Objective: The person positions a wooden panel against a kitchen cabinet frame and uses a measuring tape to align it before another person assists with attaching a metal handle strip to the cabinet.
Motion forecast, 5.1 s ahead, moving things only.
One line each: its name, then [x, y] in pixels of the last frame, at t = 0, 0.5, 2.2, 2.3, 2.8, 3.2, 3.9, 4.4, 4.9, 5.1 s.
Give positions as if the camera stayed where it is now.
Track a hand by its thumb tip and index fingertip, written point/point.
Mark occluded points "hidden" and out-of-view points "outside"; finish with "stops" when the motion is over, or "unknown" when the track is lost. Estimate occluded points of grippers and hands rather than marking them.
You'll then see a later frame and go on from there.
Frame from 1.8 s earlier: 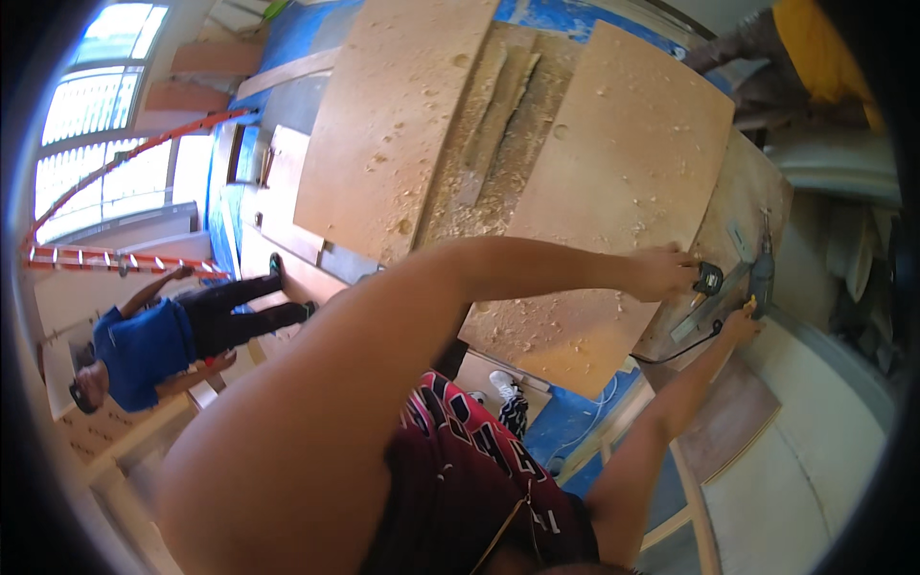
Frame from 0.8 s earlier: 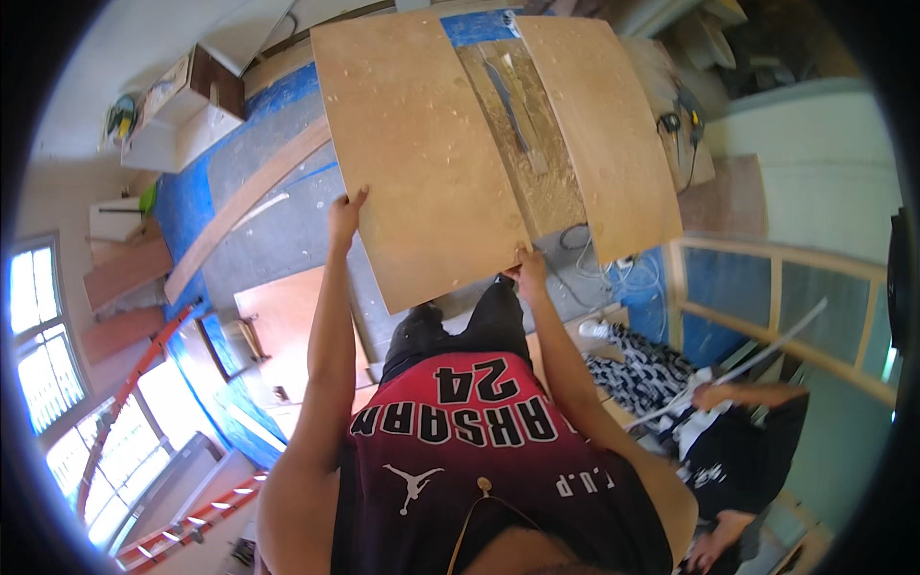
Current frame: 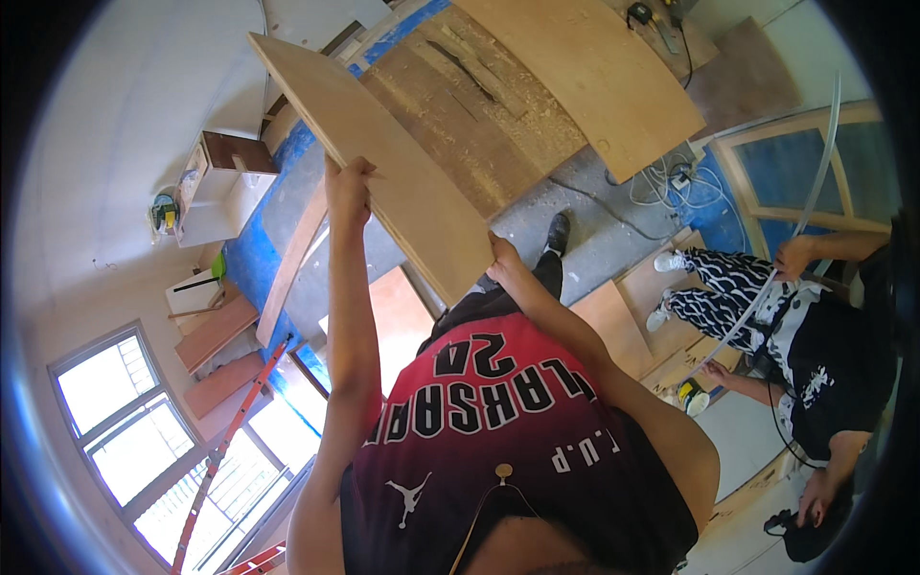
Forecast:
plywood door panel with hinge holes: [385, 165] [365, 187] [407, 187] [407, 188] [408, 178] [395, 166] [393, 165] [388, 165] stops
plywood door panel with hinge holes: [604, 65] [604, 65] [604, 65] [604, 65] [604, 65] [604, 65] [604, 65] [604, 65] [576, 44] [580, 43]
left hand: [367, 168]/[346, 138] [341, 198]/[318, 173] [369, 220]/[356, 217] [368, 220]/[355, 218] [370, 214]/[359, 210] [371, 215]/[355, 211] [369, 245]/[370, 244] [377, 257]/[364, 271] [589, 166]/[587, 178] [569, 165]/[567, 185]
right hand: [483, 228]/[469, 224] [479, 234]/[464, 238] [494, 200]/[494, 199] [493, 199]/[493, 198] [533, 168]/[535, 165] [498, 205]/[495, 196] [519, 197]/[520, 192] [668, 135]/[691, 122] [666, 109]/[671, 110] [669, 105]/[668, 109]

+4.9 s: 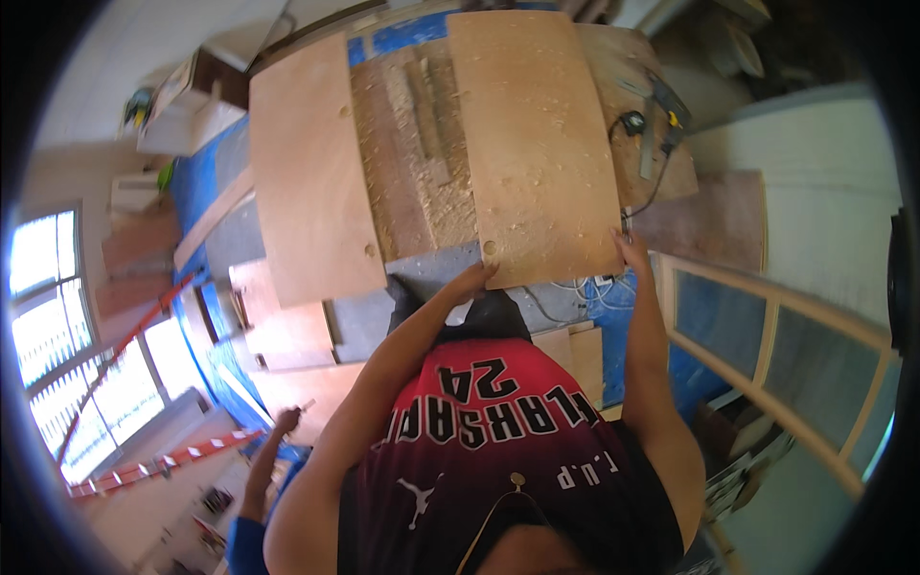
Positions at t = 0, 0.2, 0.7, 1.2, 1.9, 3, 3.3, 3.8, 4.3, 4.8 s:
plywood door panel with hinge holes: [309, 170] [309, 170] [309, 170] [309, 170] [309, 170] [326, 164] [356, 158] [310, 165] [312, 168] [325, 178]
plywood door panel with hinge holes: [535, 141] [529, 147] [542, 136] [527, 138] [521, 145] [526, 122] [529, 112] [499, 134] [505, 133] [473, 161]
left hand: [490, 258]/[488, 263] [473, 248]/[467, 261] [509, 229]/[524, 241] [548, 243]/[561, 250] [506, 242]/[507, 244] [321, 269]/[299, 253] [362, 271]/[344, 252] [289, 272]/[270, 237] [265, 251]/[260, 250] [284, 268]/[280, 271]
right hand: [609, 231]/[617, 231] [607, 235]/[608, 234] [612, 205]/[618, 200] [598, 190]/[613, 173] [593, 163]/[599, 135] [585, 160]/[591, 130] [576, 162]/[587, 131] [573, 168]/[581, 143] [588, 167]/[595, 141] [590, 209]/[598, 182]

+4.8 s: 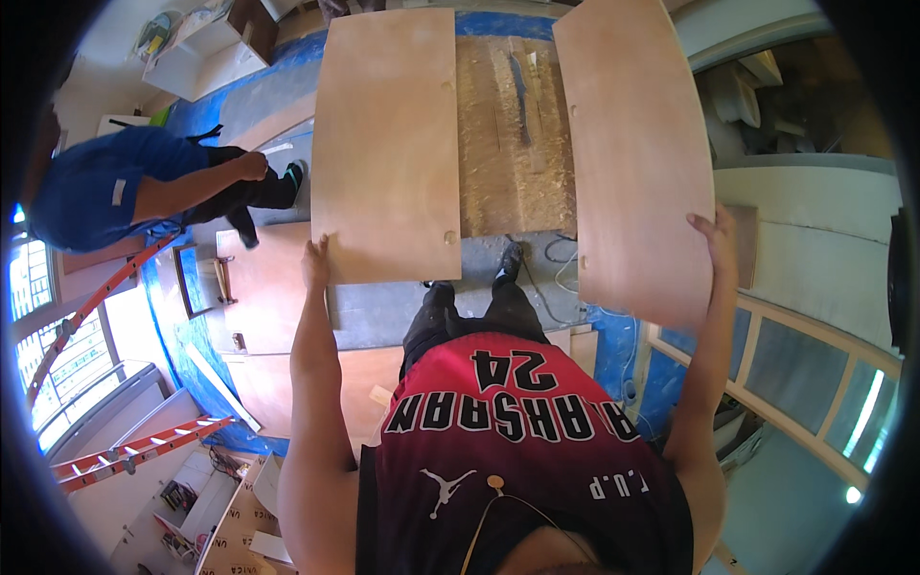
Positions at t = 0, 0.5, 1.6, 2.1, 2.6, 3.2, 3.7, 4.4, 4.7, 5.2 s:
plywood door panel with hinge holes: [385, 144] [383, 155] [382, 192] [378, 198] [379, 196] [379, 185] [380, 167] [380, 171] stops
plywood door panel with hinge holes: [640, 161] [565, 163] [533, 170] [533, 179] [534, 177] [525, 161] [523, 148] [524, 152] [524, 155] [526, 159]
left hand: [324, 235]/[310, 239] [325, 253]/[314, 255] [444, 278]/[458, 279] [442, 279]/[455, 278] [442, 280]/[456, 280] [447, 280]/[454, 274] [450, 280]/[456, 277] [446, 284]/[456, 283] [448, 287]/[457, 287] [467, 290]/[462, 296]
right hand: [692, 216]/[694, 197] [626, 214]/[628, 196] [598, 191]/[599, 185] [594, 197]/[596, 189] [592, 200]/[593, 193] [582, 200]/[580, 194] [578, 200]/[577, 192] [577, 200]/[583, 183] [576, 203]/[590, 177] [568, 200]/[590, 172]

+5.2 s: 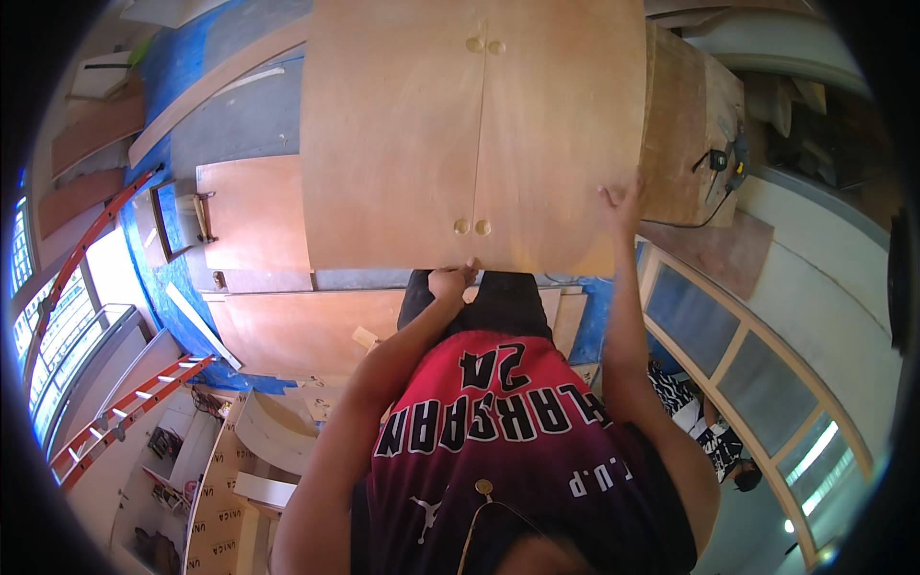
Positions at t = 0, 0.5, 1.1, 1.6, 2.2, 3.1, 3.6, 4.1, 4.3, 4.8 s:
plywood door panel with hinge holes: [391, 122] [383, 139] [381, 159] [381, 149] [381, 110] [374, 99] [381, 96] [357, 135] [389, 123] [477, 108]
plywood door panel with hinge holes: [563, 129] [566, 129] [561, 149] [562, 153] [556, 130] [555, 126] [585, 130] [517, 141] [488, 142] [519, 116]
left hand: [473, 260]/[466, 264] [472, 280]/[467, 288] [471, 270]/[467, 274] [471, 254]/[469, 256] [456, 241]/[452, 244] [331, 218]/[339, 205] [299, 229]/[309, 213] [337, 317]/[322, 249] [392, 300]/[387, 221] [443, 159]/[467, 130]
right hand: [600, 186]/[632, 163] [451, 160]/[467, 119] [453, 150]/[473, 110] [448, 134]/[469, 95] [564, 186]/[587, 169] [605, 231]/[603, 222] [622, 273]/[638, 263] [533, 292]/[551, 274] [486, 290]/[524, 262] [466, 310]/[513, 287]

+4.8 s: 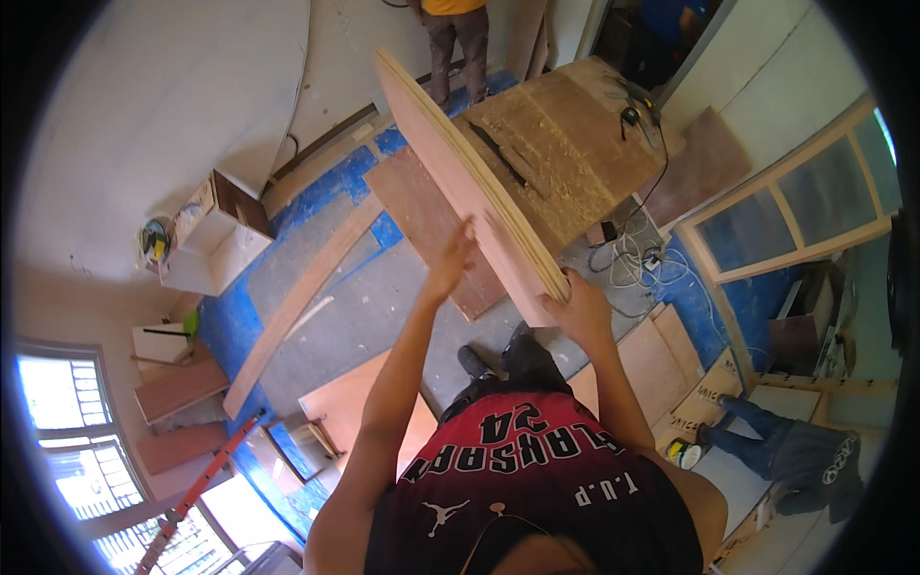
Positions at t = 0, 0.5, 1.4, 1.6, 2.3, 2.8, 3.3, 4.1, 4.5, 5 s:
plywood door panel with hinge holes: [463, 194] [475, 169] [425, 150] [428, 153] [422, 159] [410, 154] [365, 170] [423, 265] [446, 253] [510, 210]
plywood door panel with hinge holes: [480, 180] [480, 176] [447, 173] [451, 176] [448, 186] [431, 169] [409, 200] [543, 251] [650, 405] [664, 478]
left hand: [467, 228]/[471, 216] [368, 80]/[354, 92] [364, 68]/[370, 75] [356, 71]/[366, 79] [353, 73]/[363, 80] [335, 102]/[346, 116] [392, 227]/[406, 230] [375, 270]/[367, 260] [396, 259]/[390, 245] [478, 331]/[473, 334]
right hand: [546, 305]/[562, 271] [548, 312]/[568, 285] [568, 357]/[593, 340] [563, 346]/[589, 332] [567, 348]/[584, 339] [452, 231]/[486, 218] [410, 265]/[433, 233] [596, 328]/[606, 308] [622, 504]/[640, 493] [630, 520]/[640, 521]

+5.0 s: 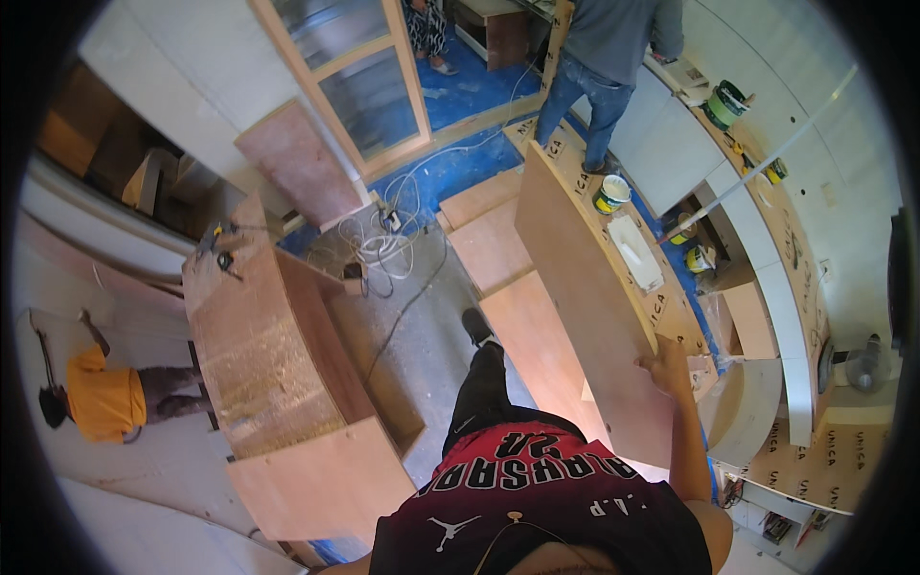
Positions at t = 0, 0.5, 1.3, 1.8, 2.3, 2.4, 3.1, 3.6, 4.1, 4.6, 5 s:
plywood door panel with hinge holes: [597, 309] [538, 165] [481, 82] [427, 53] outside outside outside outside outside outside outside
left hand: [409, 461]/[416, 459] [328, 303]/[339, 306] [435, 239]/[438, 251] [386, 165]/[387, 176] [379, 131]/[381, 140] [382, 126]/[384, 135] [414, 67]/[417, 75] [395, 40]/[391, 46] outside outside outside
right hand: [639, 361]/[647, 340] [577, 203]/[582, 189] [500, 82]/[500, 84] [445, 57]/[447, 59] outside outside outside outside outside outside outside

